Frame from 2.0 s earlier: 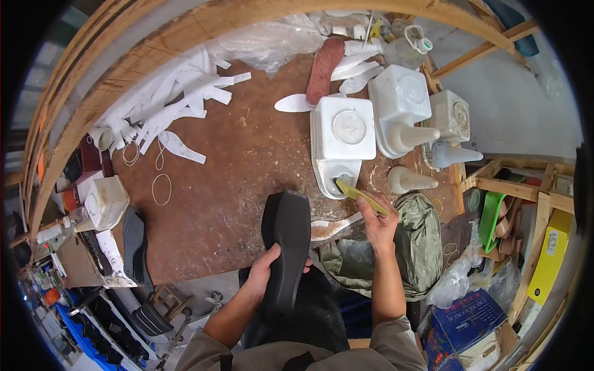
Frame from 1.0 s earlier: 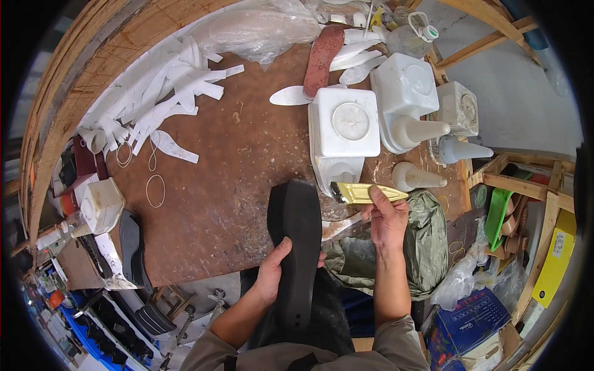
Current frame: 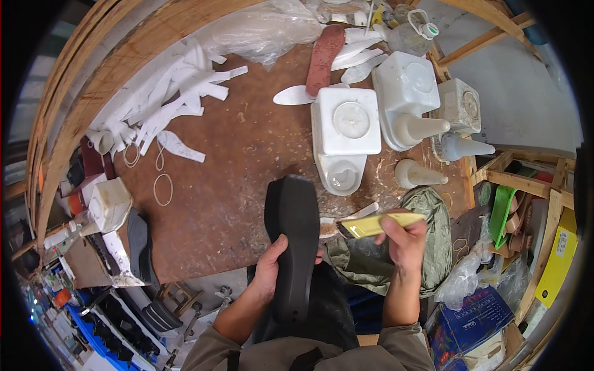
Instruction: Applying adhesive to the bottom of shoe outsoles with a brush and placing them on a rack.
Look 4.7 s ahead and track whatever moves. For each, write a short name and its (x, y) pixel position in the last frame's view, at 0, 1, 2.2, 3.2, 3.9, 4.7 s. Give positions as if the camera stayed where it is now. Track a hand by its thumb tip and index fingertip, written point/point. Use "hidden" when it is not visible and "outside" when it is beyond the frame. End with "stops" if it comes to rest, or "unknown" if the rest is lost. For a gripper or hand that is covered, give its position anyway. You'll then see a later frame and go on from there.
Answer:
yellow glue brush: (379, 224) outside outside hidden hidden outside
stack of black outsoles: (292, 243) (242, 363) (222, 358) outside outside (199, 341)
black outsole: (298, 243) (267, 370) (245, 366) outside outside (231, 353)
left hand: (283, 235)/(311, 236) outside/(291, 361) outside/(254, 327) outside/(241, 359) outside (145, 356)/(211, 338)
right hand: (385, 218)/(380, 218) outside outside unknown

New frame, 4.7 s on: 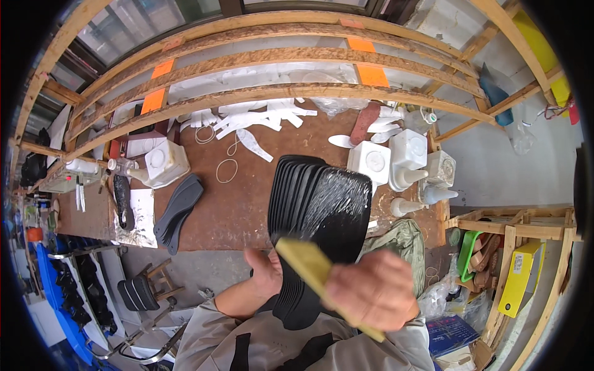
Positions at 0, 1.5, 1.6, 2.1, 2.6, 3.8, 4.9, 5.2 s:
yellow glue brush: (325, 283) (435, 227) (404, 225) (358, 322) (407, 285) (414, 288) (372, 217) (368, 234)
stack of black outsoles: (308, 227) (310, 252) (305, 248) (292, 233) (303, 243) (288, 203) (290, 192) (312, 193)
black outsole: (329, 232) (328, 256) (322, 250) (308, 233) (318, 244) (303, 205) (295, 194) (321, 194)
left hand: (230, 254)/(309, 233) (299, 286)/(334, 240) (296, 274)/(330, 235) (256, 260)/(298, 220) (267, 267)/(310, 228) (258, 192)/(304, 172) (287, 189)/(301, 189) (306, 196)/(327, 189)
right hand: (327, 294)/(331, 285) (445, 225)/(444, 207) (407, 230)/(410, 216) (357, 329)/(364, 320) (417, 297)/(417, 277) (417, 293)/(425, 284) (374, 215)/(371, 217) (365, 235)/(366, 227)

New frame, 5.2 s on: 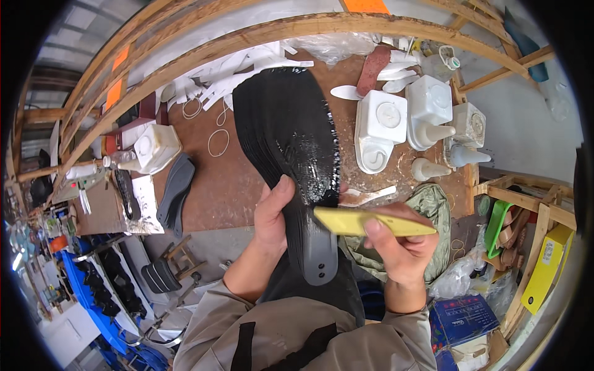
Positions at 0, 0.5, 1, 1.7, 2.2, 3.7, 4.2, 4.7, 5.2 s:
yellow glue brush: (371, 224) (362, 351) outside outside outside outside outside outside outside
stack of black outsoles: (291, 169) (203, 221) (104, 252) (76, 265) (74, 287) (87, 363) (116, 364) outside outside
black outsole: (305, 169) (229, 215) (113, 248) (79, 269) (76, 287) (85, 361) (118, 365) outside outside
left hand: (280, 176)/(316, 159) (183, 266)/(264, 184) (107, 298)/(143, 219) (80, 311)/(99, 242) (72, 298)/(67, 259) unknown
right hand: (367, 225)/(370, 214) (366, 355)/(372, 351) outside outside outside outside outside unknown

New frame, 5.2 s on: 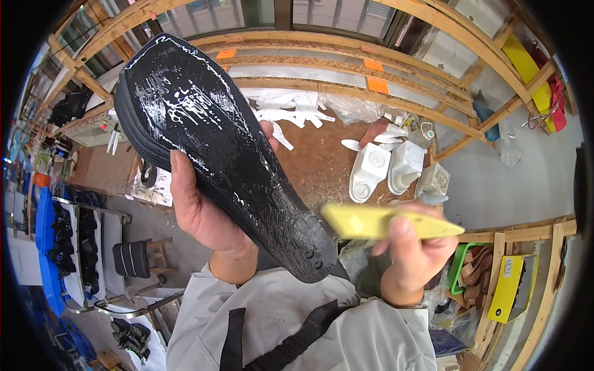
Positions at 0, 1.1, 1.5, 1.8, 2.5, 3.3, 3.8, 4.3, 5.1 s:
yellow glue brush: (388, 224) (362, 281) (405, 271) (394, 218) (361, 298) (350, 216) (297, 183) (337, 162) hidden
stack of black outsoles: (218, 162) (216, 170) (230, 167) (233, 174) (210, 150) (219, 97) (204, 81) (230, 67) (389, 122)
black outsole: (230, 158) (228, 163) (240, 161) (245, 165) (236, 148) (240, 107) (215, 70) (224, 36) (475, 109)
left hand: (170, 156)/(210, 106) (166, 141)/(207, 101) (171, 149)/(214, 101) (175, 169)/(233, 119) (174, 120)/(210, 89) (193, 77)/(228, 59) (197, 67)/(220, 51) (226, 53)/(246, 42) (387, 104)/(400, 118)
right hand: (399, 221)/(391, 210) (381, 298)/(380, 291) (416, 270)/(415, 253) (415, 215)/(407, 207) (370, 308)/(364, 306) (321, 220)/(338, 178) (258, 187)/(292, 141) (290, 164)/(322, 136) (457, 141)/(463, 146)

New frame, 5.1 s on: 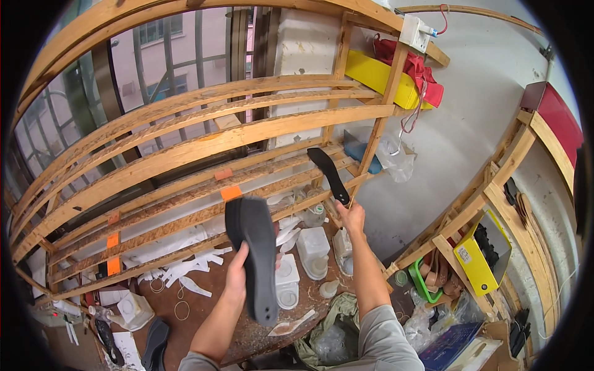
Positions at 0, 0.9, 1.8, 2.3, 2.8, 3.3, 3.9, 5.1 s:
yellow glue brush: hidden (294, 305) (278, 310) (290, 294) (277, 301) (291, 348) (252, 298) (286, 284)
stack of black outsoles: (254, 255) (258, 335) (254, 321) (249, 322) (243, 328) (237, 330) (239, 336) (227, 330)
black outsole: (329, 173) (305, 189) stops
left hand: (242, 243)/(263, 242) (254, 329)/(268, 335) (252, 330)/(267, 322) (249, 346)/(259, 322) (245, 358)/(253, 328) (235, 357)/(240, 334) (243, 365)/(247, 334) (236, 357)/(241, 330)
right hand: (334, 203)/(344, 200) (294, 307)/(294, 303) (281, 314)/(279, 306) (293, 298)/(293, 289) (287, 290)/(286, 280) (300, 349)/(293, 347) (259, 309)/(256, 297) (290, 295)/(289, 289)

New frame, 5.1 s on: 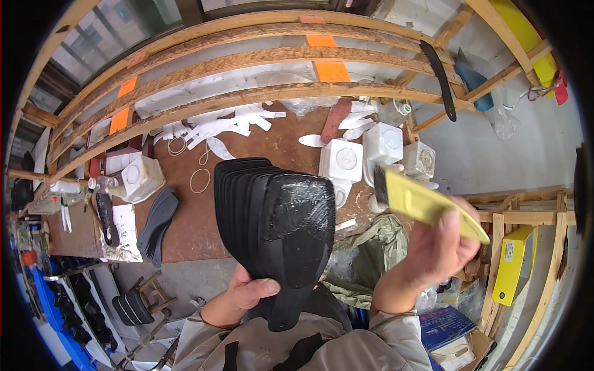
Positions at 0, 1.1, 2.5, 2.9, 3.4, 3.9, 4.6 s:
yellow glue brush: (429, 204) (329, 324) (411, 207) (326, 307) (369, 214) (341, 209) (342, 210)
stack of black outsoles: (277, 237) (269, 221) (281, 234) (270, 226) (273, 204) (264, 205) (285, 202)
left hand: (279, 287)/(297, 239) (254, 268)/(288, 221) (261, 280)/(309, 233) (201, 264)/(288, 215) (235, 202)/(290, 186) (243, 205)/(276, 198) (273, 215)/(296, 203)
right hand: (430, 225)/(428, 213) (332, 318)/(334, 308) (408, 229)/(410, 211) (337, 324)/(337, 314) (370, 217)/(370, 213) (340, 211)/(340, 207) (348, 206)/(343, 204)

